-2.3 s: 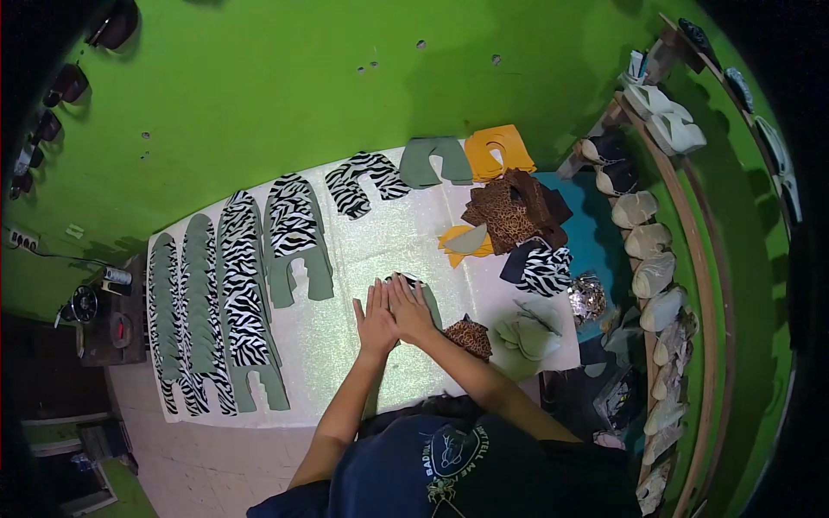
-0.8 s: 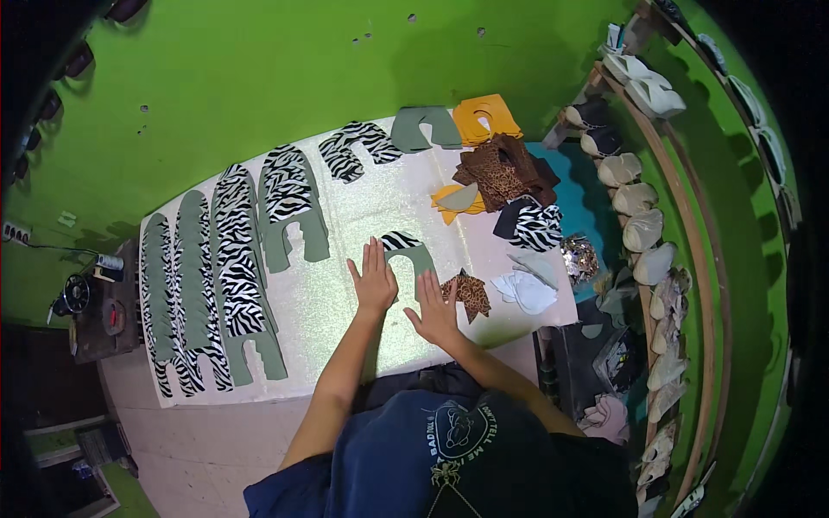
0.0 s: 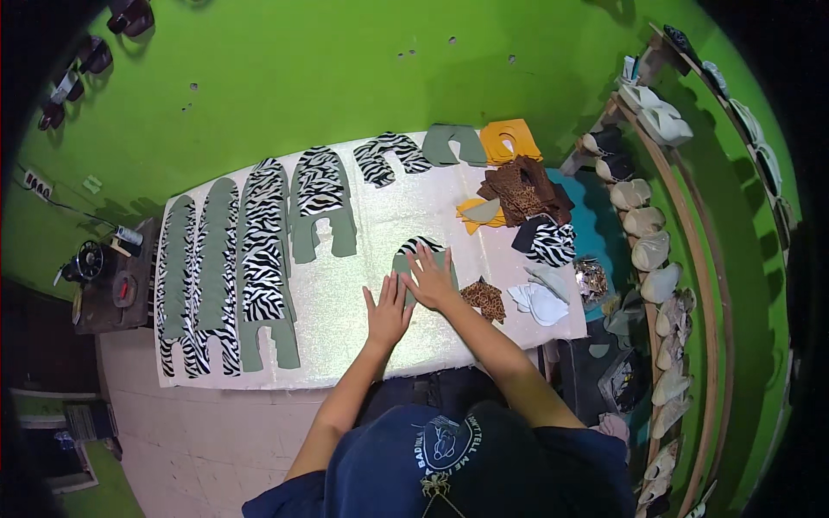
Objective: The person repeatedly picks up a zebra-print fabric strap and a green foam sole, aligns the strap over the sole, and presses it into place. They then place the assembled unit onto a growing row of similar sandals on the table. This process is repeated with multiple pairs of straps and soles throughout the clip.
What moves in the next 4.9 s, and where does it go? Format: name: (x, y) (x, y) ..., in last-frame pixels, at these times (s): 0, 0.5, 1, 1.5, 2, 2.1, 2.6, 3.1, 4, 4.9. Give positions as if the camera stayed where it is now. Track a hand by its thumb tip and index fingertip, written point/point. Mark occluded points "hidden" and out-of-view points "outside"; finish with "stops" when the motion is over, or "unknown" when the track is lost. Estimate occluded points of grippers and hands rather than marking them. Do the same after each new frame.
green U-shaped piece with zebra-print top: (420, 258) (420, 258) (421, 257) (417, 257) (414, 263) (402, 265) (334, 267) (329, 237) (333, 226) (333, 225)
left hand: (411, 304)/(403, 279) (391, 307)/(388, 287) (390, 282)/(386, 268) (401, 255)/(381, 253) (398, 260)/(390, 261) (384, 264)/(377, 266) (312, 266)/(312, 266) (312, 233)/(313, 238) (315, 222)/(309, 232) (317, 222)/(305, 228)
right hand: (403, 278)/(412, 250) (400, 285)/(405, 256) (405, 311)/(397, 289) (442, 254)/(445, 240) (433, 253)/(436, 250) (422, 254)/(426, 250) (354, 253)/(356, 254) (348, 224)/(351, 228) (350, 215)/(357, 222) (350, 215)/(357, 215)

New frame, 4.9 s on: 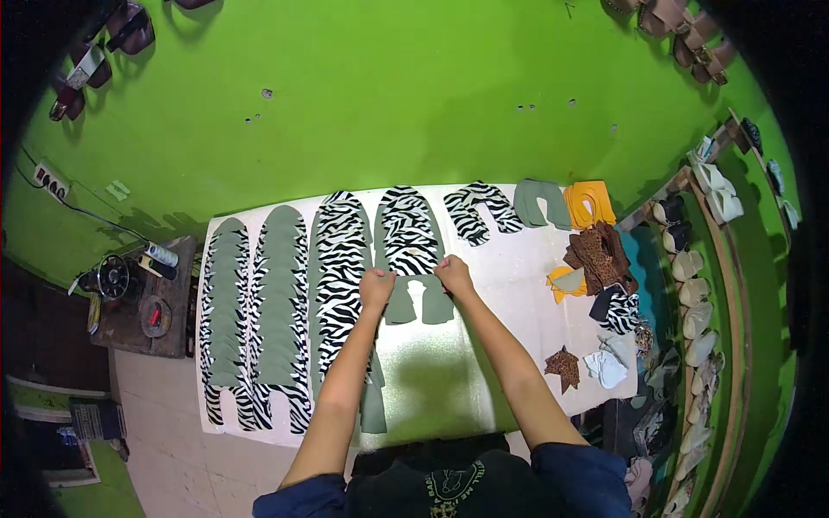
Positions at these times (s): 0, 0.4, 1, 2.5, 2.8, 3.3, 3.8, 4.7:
green U-shaped piece: (540, 193) (540, 193) (540, 193) (540, 193) (540, 193) (540, 193) (540, 193) (542, 241)
left hand: (395, 272)/(380, 276) (393, 273)/(381, 277) (397, 281)/(383, 280) (419, 318)/(404, 294) (463, 317)/(457, 292) (524, 283)/(521, 268) (519, 246)/(518, 230) (546, 274)/(555, 259)
right hand: (433, 268)/(440, 268) (431, 269)/(438, 268) (430, 275)/(439, 264) (430, 315)/(439, 291) (467, 315)/(473, 292) (534, 292)/(534, 279) (557, 268)/(555, 258) (554, 254)/(575, 227)

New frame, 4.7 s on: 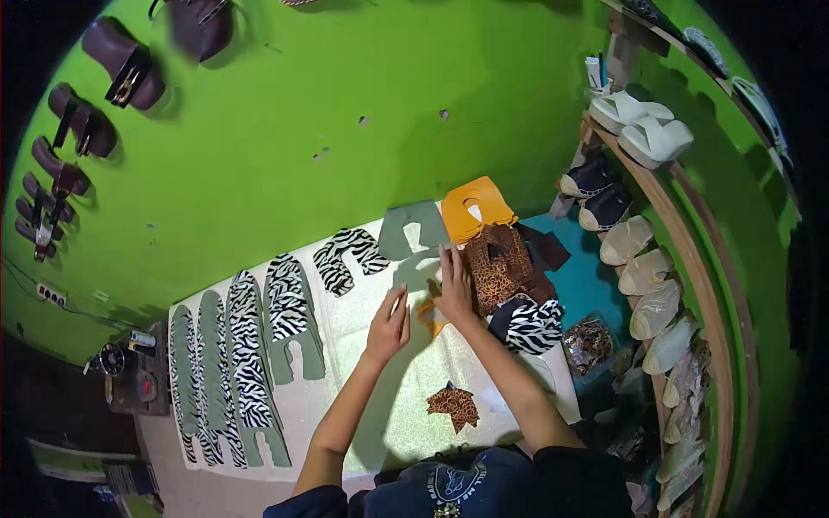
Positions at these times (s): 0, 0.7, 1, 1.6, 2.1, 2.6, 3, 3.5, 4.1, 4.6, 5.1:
green U-shaped piece: (420, 269) (408, 373) (412, 404) (421, 434) (420, 419) (424, 403) (427, 397) (405, 418) (408, 388) (408, 400) (408, 400)
small stack of leopard-print pieces: (453, 405) (453, 405) (453, 405) (453, 405) (451, 393) (457, 341) (457, 348) stops
left hand: (404, 311)/(406, 294) (412, 407)/(385, 386) (418, 419)/(402, 399) (409, 423)/(410, 417) (407, 408)/(407, 404) (412, 394)/(412, 389) (413, 386)/(412, 381) (378, 415)/(377, 412) (405, 407)/(401, 391) (484, 368)/(489, 353) (518, 342)/(525, 326)
right hand: (430, 281)/(440, 246) (404, 375)/(403, 366) (409, 397)/(410, 389) (428, 433)/(422, 412) (447, 413)/(440, 401) (457, 353)/(442, 336) (428, 384)/(429, 366) (430, 411)/(430, 402) (425, 406)/(422, 387) (504, 363)/(505, 349) (537, 339)/(555, 323)

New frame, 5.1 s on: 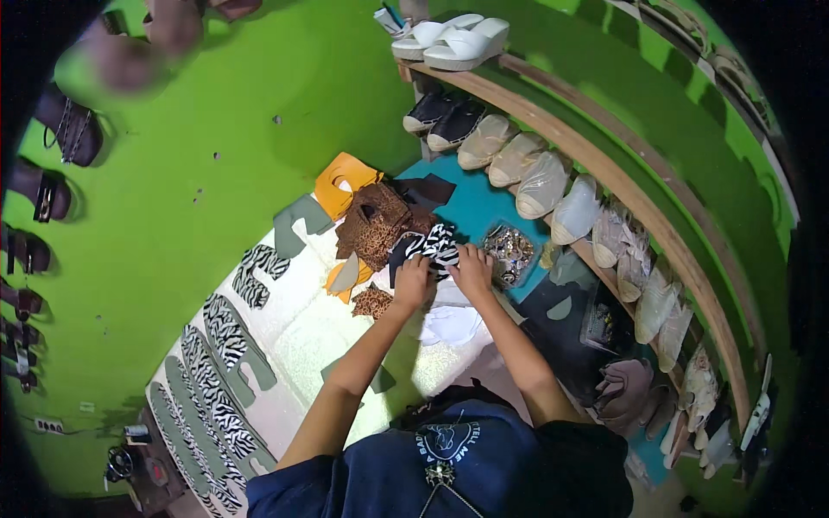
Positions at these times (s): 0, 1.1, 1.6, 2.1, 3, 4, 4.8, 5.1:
zebra-print half-round piece: (438, 254) (429, 267) (430, 280) (405, 274) (350, 351) (347, 351) stops
left hand: (431, 278)/(430, 261) (429, 284)/(429, 261) (422, 281)/(424, 269) (399, 280)/(395, 274) (375, 375)/(359, 363) (359, 378)/(346, 367) (364, 374)/(348, 361) (365, 373)/(348, 361)
right hand: (449, 268)/(458, 247) (429, 283)/(439, 274) (423, 297)/(430, 283) (411, 276)/(413, 265) (338, 346)/(339, 344) (332, 348)/(334, 345) stops

